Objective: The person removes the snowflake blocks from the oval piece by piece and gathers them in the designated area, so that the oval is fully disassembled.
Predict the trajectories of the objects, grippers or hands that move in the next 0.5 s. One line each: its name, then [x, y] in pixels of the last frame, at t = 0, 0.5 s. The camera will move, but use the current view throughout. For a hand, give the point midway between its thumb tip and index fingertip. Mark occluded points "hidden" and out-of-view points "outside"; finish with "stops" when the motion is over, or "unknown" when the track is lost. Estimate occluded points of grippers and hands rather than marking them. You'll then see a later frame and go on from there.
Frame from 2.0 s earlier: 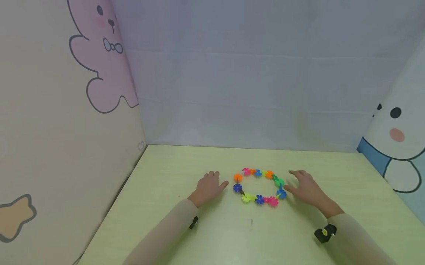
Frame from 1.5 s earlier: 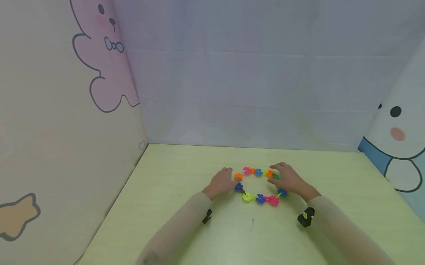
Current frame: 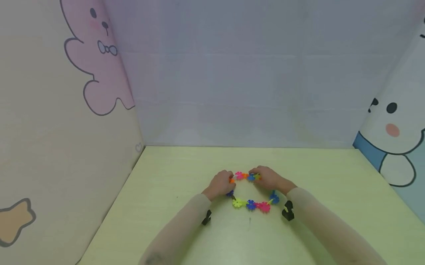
right hand: [250, 178] [242, 182]

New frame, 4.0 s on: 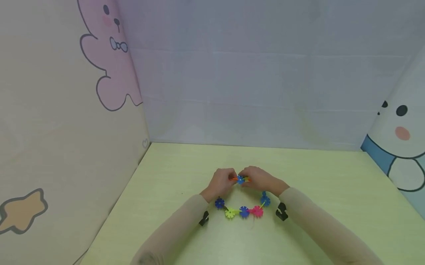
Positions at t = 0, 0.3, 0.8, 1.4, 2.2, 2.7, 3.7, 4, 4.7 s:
orange snowflake block: [234, 179] [234, 179] [217, 169] [195, 170] [183, 168] stops
left hand: [236, 181] [235, 181] [218, 170] [193, 170] [182, 168] [180, 167] [194, 170] [212, 175] [232, 180]

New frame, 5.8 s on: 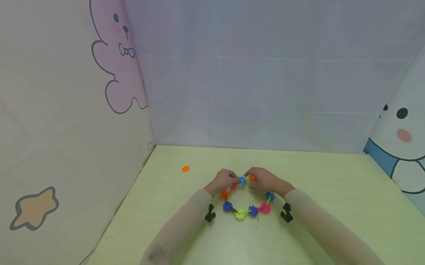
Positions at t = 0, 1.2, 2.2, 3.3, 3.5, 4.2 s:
blue snowflake block: [242, 181] [242, 181] [239, 179] [215, 174] [211, 174] [202, 175]
left hand: [239, 182] [241, 180] [240, 178] [214, 173] [210, 174] [201, 175]

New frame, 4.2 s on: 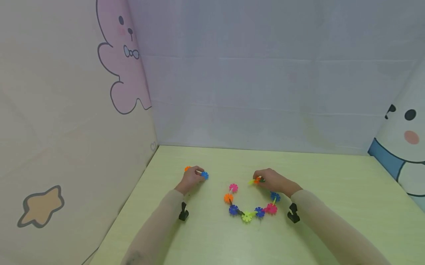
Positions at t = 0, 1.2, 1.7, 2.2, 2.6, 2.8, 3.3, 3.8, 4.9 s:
left hand: [204, 175] [200, 173] [200, 172] [213, 175] [224, 178] [228, 179] [237, 181] [242, 183] [243, 183]

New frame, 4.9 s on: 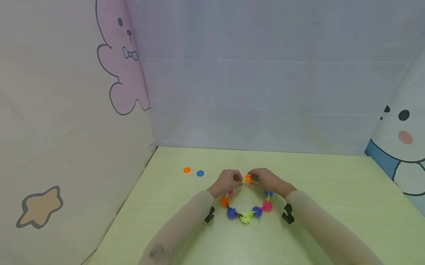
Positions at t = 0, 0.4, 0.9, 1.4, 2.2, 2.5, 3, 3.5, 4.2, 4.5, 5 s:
yellow snowflake block: [243, 180] [243, 179] [242, 179] [241, 178] [216, 172] [205, 173] [188, 176] [184, 179] stops
left hand: [242, 183] [242, 183] [243, 181] [241, 182] [218, 173] [205, 172] [186, 175] [181, 179] [180, 178] [185, 176] [204, 175]

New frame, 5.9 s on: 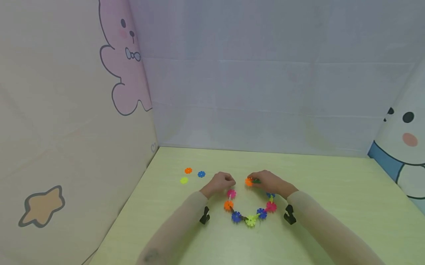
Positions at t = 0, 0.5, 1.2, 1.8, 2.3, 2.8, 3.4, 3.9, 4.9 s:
orange snowflake block: [249, 182] [248, 182] [248, 183] [246, 183] [244, 183] [243, 184] [242, 185] [241, 184] [221, 181]
left hand: [234, 184] [241, 185] [243, 185] [242, 185] [241, 186] [242, 185] [242, 184] [241, 184] [222, 180]

